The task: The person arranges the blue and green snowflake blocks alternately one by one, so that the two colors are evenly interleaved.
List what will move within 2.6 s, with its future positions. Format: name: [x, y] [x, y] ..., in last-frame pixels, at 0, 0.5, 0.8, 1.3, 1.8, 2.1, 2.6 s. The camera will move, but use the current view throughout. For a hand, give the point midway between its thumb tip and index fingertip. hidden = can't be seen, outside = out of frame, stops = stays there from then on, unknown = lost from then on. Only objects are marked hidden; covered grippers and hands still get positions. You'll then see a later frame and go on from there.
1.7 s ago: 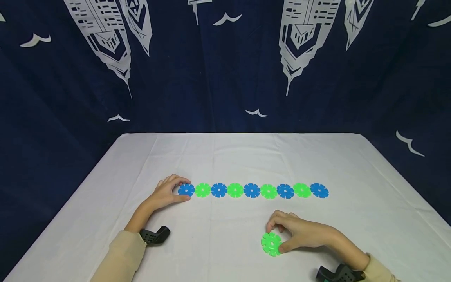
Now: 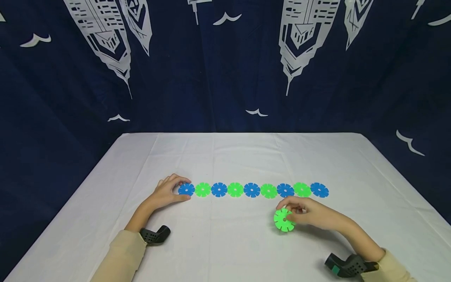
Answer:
green snowflake block: [284, 220] [307, 197] [321, 190] [338, 185] [337, 188] [337, 188] hidden
right hand: [287, 214] [311, 192] [326, 185] [346, 181] [347, 184] [345, 184] unknown

